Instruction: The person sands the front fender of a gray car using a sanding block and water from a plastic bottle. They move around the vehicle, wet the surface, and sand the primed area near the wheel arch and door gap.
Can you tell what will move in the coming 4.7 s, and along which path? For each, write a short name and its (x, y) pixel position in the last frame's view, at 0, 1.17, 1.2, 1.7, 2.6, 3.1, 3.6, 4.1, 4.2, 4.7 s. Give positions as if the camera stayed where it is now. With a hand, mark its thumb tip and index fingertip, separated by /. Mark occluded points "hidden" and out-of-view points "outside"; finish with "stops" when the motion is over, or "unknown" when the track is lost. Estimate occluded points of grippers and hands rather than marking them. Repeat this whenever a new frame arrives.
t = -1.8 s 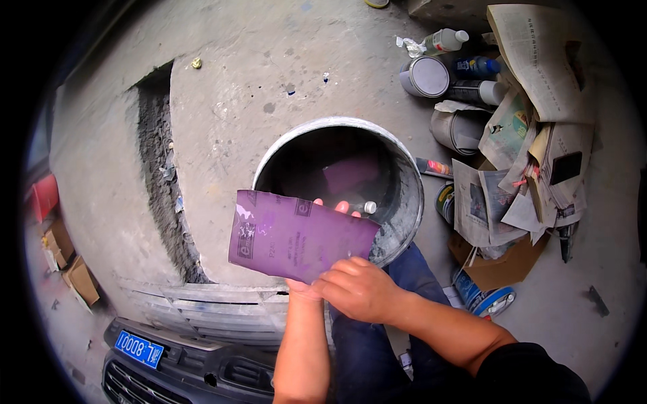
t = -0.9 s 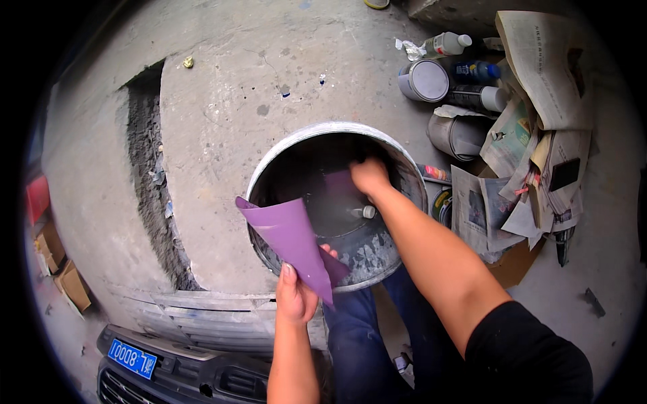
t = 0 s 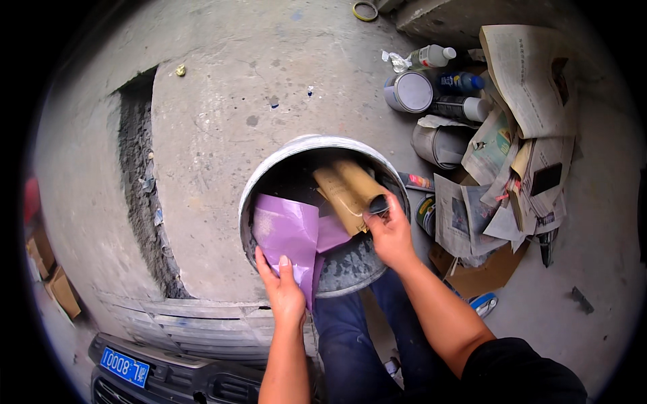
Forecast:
purple sandpaper sheet: (286, 234) (272, 251) (272, 254) (277, 253) (292, 229) (302, 213) (309, 218) (289, 274) stops
purple sandpaper sheet: hidden hidden hidden hidden (359, 200) (371, 211) (380, 202) (312, 203) (323, 203) hidden
purple sandpaper sheet: (332, 232) (332, 232) (332, 232) (332, 232) (332, 232) (332, 232) (332, 232) (332, 232) (332, 232) (329, 208)
tan and gray sandpaper sheets: (349, 194) (275, 278) (273, 280) (276, 282) (279, 258) (297, 198) stops
left hand: (282, 258)/(261, 247) (297, 312)/(279, 294) (299, 314)/(278, 296) (305, 317)/(282, 298) (295, 266)/(266, 251) (312, 226)/(330, 220) (298, 248)/(292, 242) (280, 289)/(280, 282) (278, 289)/(279, 284) (286, 287)/(270, 269)
right hand: (366, 215)/(371, 188) (312, 167)/(315, 164) (310, 173)/(312, 170) (308, 193)/(309, 191) (385, 211)/(375, 201) (410, 216)/(390, 199) (405, 211)/(390, 195) (328, 232)/(329, 214) (349, 185)/(354, 173) (340, 204)/(338, 201)

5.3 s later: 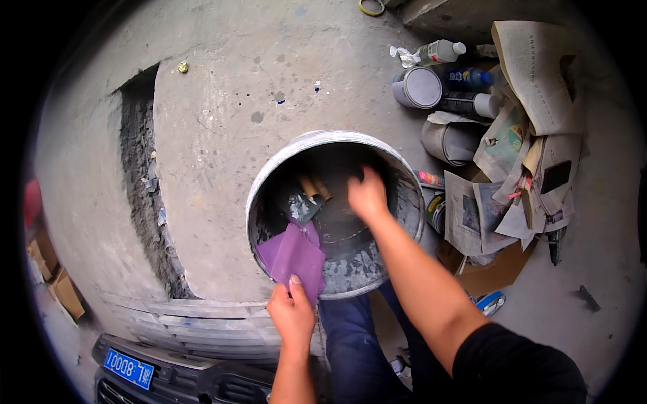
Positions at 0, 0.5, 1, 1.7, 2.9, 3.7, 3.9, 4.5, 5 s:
purple sandpaper sheet: (291, 262) (291, 257) (290, 260) (307, 242) (300, 264) (295, 277) (296, 277) (296, 250) (311, 208)
purple sandpaper sheet: (302, 247) (297, 239) (294, 249) (305, 197) (340, 209) stops
purple sandpaper piece: hidden hidden hidden hidden hidden hidden hidden (342, 197) (300, 260)
tan and gray sandpaper sheets: (307, 197) (307, 197) (307, 202) (327, 205) hidden hidden hidden hidden hidden
left hand: (292, 276)/(294, 295) (297, 279)/(301, 288) (293, 278)/(297, 291) (264, 276)/(280, 249) (280, 278)/(281, 271) (279, 281)/(279, 279) (280, 281)/(281, 279) (293, 266)/(262, 249) (252, 261)/(296, 233)
right hand: (347, 184)/(351, 176) (307, 178)/(311, 180) (317, 173)/(319, 171) (333, 289)/(314, 267) (365, 171)/(360, 170) (330, 177)/(330, 180) (333, 164)/(333, 167) (355, 238)/(350, 225) (330, 311)/(331, 301)

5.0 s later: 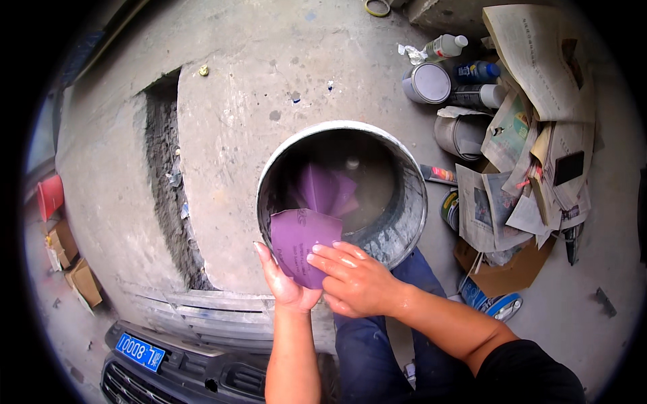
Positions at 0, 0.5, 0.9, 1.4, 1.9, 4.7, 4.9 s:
purple sandpaper piece: (304, 242) (313, 255) (322, 254) (326, 252) (345, 227) hidden hidden
left hand: (259, 241)/(301, 217) (284, 255)/(308, 224) (288, 243)/(308, 234) (294, 243)/(309, 236) (354, 259)/(333, 229) (173, 353)/(161, 343) (200, 328)/(185, 309)
right hand: (331, 294)/(333, 284) (340, 250)/(341, 231) (350, 241)/(348, 232) (352, 236)/(352, 229) (356, 236)/(338, 231) (336, 175)/(344, 168) (331, 174)/(341, 168)

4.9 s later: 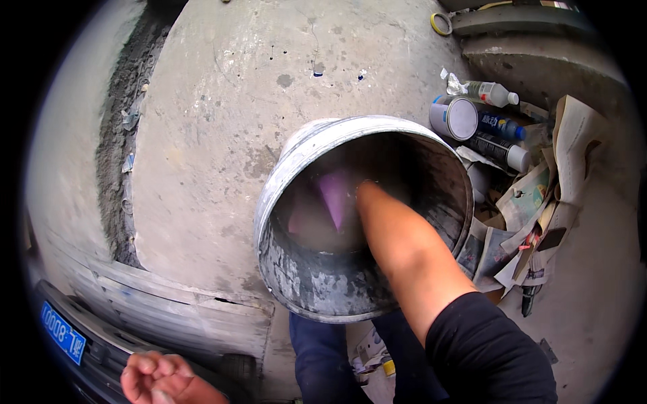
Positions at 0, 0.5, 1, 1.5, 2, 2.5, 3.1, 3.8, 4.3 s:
purple sandpaper sheet: (335, 196) (335, 196) (335, 196) (335, 196) (335, 196) (335, 196) (335, 196) (334, 217) (368, 218)
purple sandpaper piece: hidden hidden (372, 282) (335, 307) (329, 285) (316, 301) (320, 298) (314, 295) (312, 295)
tan and gray sandpaper sheets: hidden hidden (343, 209) (297, 230) (270, 230) (257, 272) (262, 278) (257, 265) (258, 265)
small curled tan sandpaper: hidden hidden hidden (347, 220) (336, 225) (316, 216) stops
left hand: (159, 395)/(128, 361) (224, 358)/(200, 332) (344, 266)/(328, 240) (335, 267)/(327, 237) (302, 270)/(285, 240) (286, 307)/(272, 285) (294, 310)/(280, 290) (287, 300)/(275, 281) (289, 303)/(277, 284)
right hand: (321, 173)/(331, 169) (340, 170)/(351, 170) (379, 232)/(373, 215) (358, 295)/(357, 265) (370, 250)/(372, 222) (349, 194)/(341, 194) (316, 191)/(311, 190) (315, 175)/(303, 177) (342, 205)/(344, 178)

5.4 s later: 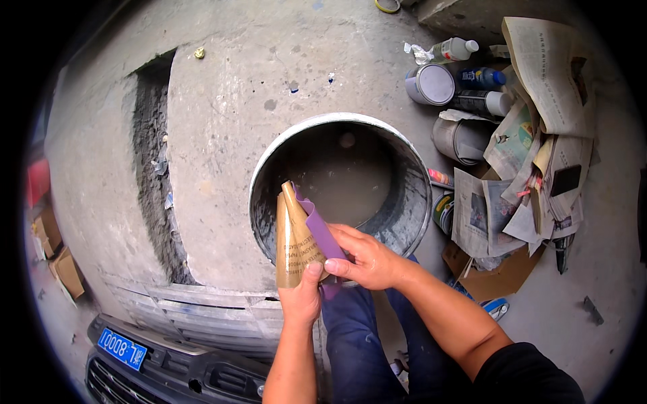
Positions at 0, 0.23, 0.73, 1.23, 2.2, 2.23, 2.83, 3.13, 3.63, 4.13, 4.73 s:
purple sandpaper sheet: (322, 232) (329, 216) (361, 208) (338, 220) (291, 254) (291, 254) (305, 249) (305, 249) (309, 226) (345, 246) (341, 273)
purple sandpaper piece: (330, 288) (324, 285) (314, 261) (304, 237) hidden hidden hidden hidden hidden hidden hidden
purple sandpaper sheet: hidden hidden hidden hidden hidden hidden (353, 184) (356, 193) (325, 191) (284, 220) (286, 224)
tan and gray sandpaper sheets: (296, 239) (295, 238) (296, 236) (299, 200) stops
left hand: (313, 261)/(305, 239) (306, 255)/(299, 239) (319, 259)/(307, 251) (344, 237)/(335, 221) (312, 286)/(293, 266) (312, 286)/(293, 266) (318, 271)/(296, 254) (313, 257)/(289, 243) (338, 243)/(317, 217) (263, 246)/(272, 228) (261, 255)/(272, 234)
right hand: (328, 269)/(319, 222) (343, 245)/(329, 225) (377, 210)/(369, 206) (341, 246)/(345, 240) (328, 153)/(331, 150) (329, 154)/(333, 151) (343, 166)/(346, 163) (360, 171)/(355, 175) (345, 239)/(339, 218) (335, 276)/(331, 253) (334, 236)/(340, 217)

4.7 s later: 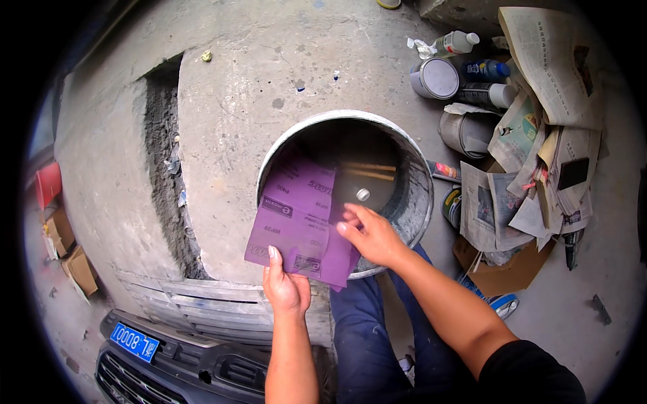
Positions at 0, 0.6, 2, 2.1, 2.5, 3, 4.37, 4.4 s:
purple sandpaper sheet: (342, 263) hidden (375, 179) stops
purple sandpaper sheet: (293, 217) (316, 210) (310, 221) (296, 221) (344, 230) (342, 218) (344, 226) (343, 228)
left hand: (269, 247)/(280, 227) (279, 249)/(282, 234) (286, 241)/(297, 223) (300, 234)/(311, 215) (376, 266)/(357, 237) (313, 224)/(312, 215) (325, 229)/(327, 232) (323, 230)/(325, 233)
right hand: (340, 228)/(347, 210) (349, 212)/(352, 198) (294, 265)/(290, 230) (303, 240)/(305, 207) (388, 189)/(332, 204) (383, 194)/(346, 199) (356, 213)/(355, 208) (356, 214)/(353, 209)

